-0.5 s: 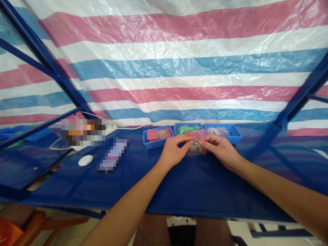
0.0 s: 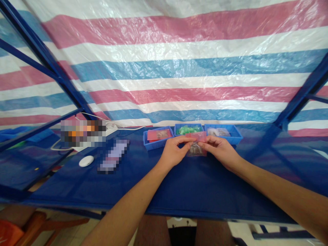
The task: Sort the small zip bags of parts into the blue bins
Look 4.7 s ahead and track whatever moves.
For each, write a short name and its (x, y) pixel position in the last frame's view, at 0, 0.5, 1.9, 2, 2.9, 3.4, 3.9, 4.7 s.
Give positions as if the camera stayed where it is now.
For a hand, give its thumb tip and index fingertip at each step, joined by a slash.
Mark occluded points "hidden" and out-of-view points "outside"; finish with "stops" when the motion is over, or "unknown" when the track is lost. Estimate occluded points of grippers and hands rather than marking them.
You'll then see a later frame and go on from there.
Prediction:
pink zip bag of parts: (196, 145) (197, 147) (198, 137) (200, 136) (198, 143) (197, 143) (161, 131) (161, 133)
left hand: (193, 143)/(196, 141) (195, 145)/(198, 143) (197, 146)/(188, 126) (196, 147)/(185, 125) (193, 141)/(185, 130) (197, 146)/(195, 138) (157, 130)/(160, 126) (158, 133)/(159, 131)
right hand: (200, 144)/(200, 145) (200, 145)/(198, 146) (200, 144)/(199, 141) (201, 144)/(197, 138) (204, 139)/(205, 140) (204, 138)/(204, 141) (200, 142)/(199, 146) (199, 144)/(198, 148)

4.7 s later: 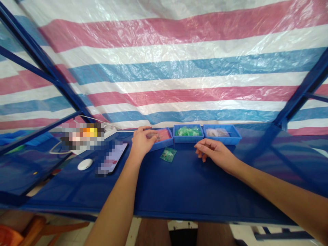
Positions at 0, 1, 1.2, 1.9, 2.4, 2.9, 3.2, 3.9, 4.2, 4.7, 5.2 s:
green zip bag of parts: (168, 155) (168, 155) (183, 154) (189, 156) (194, 159) (197, 146) (196, 146) (197, 144) (198, 144) (200, 145) (195, 143)
left hand: (156, 135)/(157, 133) (192, 155)/(196, 152) (191, 152)/(195, 149) (188, 153)/(189, 150) (195, 141)/(197, 132) (199, 147)/(195, 138) (198, 144)/(193, 136) (199, 146)/(194, 136) (199, 147)/(194, 137) (206, 155)/(203, 143) (197, 146)/(197, 141)
right hand: (197, 146)/(196, 150) (197, 147)/(196, 152) (196, 150)/(195, 153) (195, 154)/(194, 157) (193, 162)/(194, 154) (198, 147)/(200, 143) (199, 146)/(200, 142) (200, 145)/(202, 141) (198, 146)/(198, 144) (200, 143)/(204, 143) (202, 139)/(202, 141)

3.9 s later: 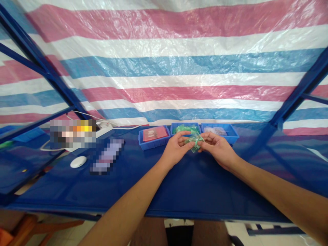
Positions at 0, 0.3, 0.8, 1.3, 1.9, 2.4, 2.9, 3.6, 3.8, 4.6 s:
left hand: (197, 144)/(192, 135) (197, 146)/(192, 136) (204, 154)/(201, 141) (195, 145)/(195, 139) (196, 144)/(192, 136) (196, 145)/(194, 138) (193, 141)/(192, 140) (193, 144)/(188, 137) (194, 145)/(192, 146) (196, 141)/(192, 135)
right hand: (198, 143)/(200, 140) (196, 144)/(196, 143) (197, 142)/(202, 142) (200, 137)/(200, 140) (197, 143)/(196, 142) (197, 142)/(203, 140) (200, 137)/(199, 138) (196, 144)/(198, 142) (197, 141)/(202, 141) (197, 144)/(198, 144)

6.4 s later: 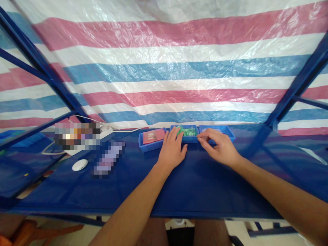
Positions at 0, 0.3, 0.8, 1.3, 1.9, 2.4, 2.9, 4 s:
blue plastic bin: (218, 133) (218, 133) (218, 134) (223, 127) (214, 143) (210, 143) (209, 144) (198, 146)
bunch of clear zip bags: (212, 133) (212, 133) (213, 132) (215, 123) (210, 145) (203, 149) (199, 152) (196, 161)
left hand: (186, 145)/(186, 133) (190, 145)/(194, 137) (194, 155)/(198, 146) (198, 151)/(197, 142) (207, 162)/(201, 138) (208, 169)/(195, 133) (208, 172)/(200, 136) (209, 173)/(209, 153)
right hand: (201, 141)/(197, 139) (213, 142)/(211, 125) (224, 138)/(224, 119) (230, 128)/(229, 112) (225, 145)/(217, 122) (218, 144)/(214, 122) (210, 155)/(204, 136) (203, 159)/(204, 128)

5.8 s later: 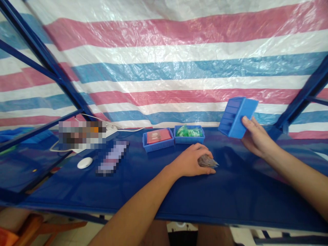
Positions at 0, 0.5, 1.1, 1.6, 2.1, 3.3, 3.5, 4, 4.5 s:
blue plastic bin: (238, 118) (230, 126) (226, 132) (226, 135) (220, 136) stops
blue plastic bin: (189, 135) (189, 135) (189, 135) (189, 135) (189, 135) (209, 140) (208, 147) (209, 149) (212, 148)
bunch of clear zip bags: (208, 162) (207, 162) (207, 161) (205, 163) (179, 162) (178, 166) (178, 164) (179, 162) (181, 161)
bunch of green zip bags: (190, 132) (190, 132) (190, 132) (190, 132) (190, 132) (207, 137) (207, 145) stops
left hand: (216, 176)/(215, 160) (216, 176)/(215, 160) (216, 176)/(214, 160) (213, 176)/(212, 161) (190, 174)/(189, 160) (192, 170)/(190, 160) (192, 168)/(189, 161) (189, 166)/(190, 153) (190, 166)/(193, 144)

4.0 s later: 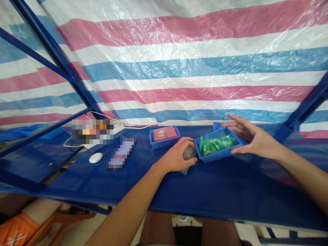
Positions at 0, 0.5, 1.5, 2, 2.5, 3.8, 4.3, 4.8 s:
blue plastic bin: (218, 145) (222, 144) (224, 144) (226, 144) (218, 141) (216, 138) (229, 126) (234, 123)
bunch of clear zip bags: (189, 157) (190, 156) (180, 165) stops
bunch of green zip bags: (217, 143) (219, 142) (214, 147) (210, 150) (204, 153) (207, 155) (215, 154) (216, 153)
left hand: (196, 162)/(198, 149) (198, 162)/(200, 140) (206, 159)/(208, 147) (204, 160)/(210, 139) (206, 164)/(210, 143) (208, 163)/(211, 149) (208, 164)/(211, 150) (208, 160)/(211, 146)
right hand: (233, 152)/(230, 116) (237, 146)/(236, 112) (227, 145)/(227, 119) (219, 154)/(231, 117) (215, 161)/(219, 124) (218, 152)/(217, 125) (228, 134)/(233, 113) (242, 123)/(232, 119)

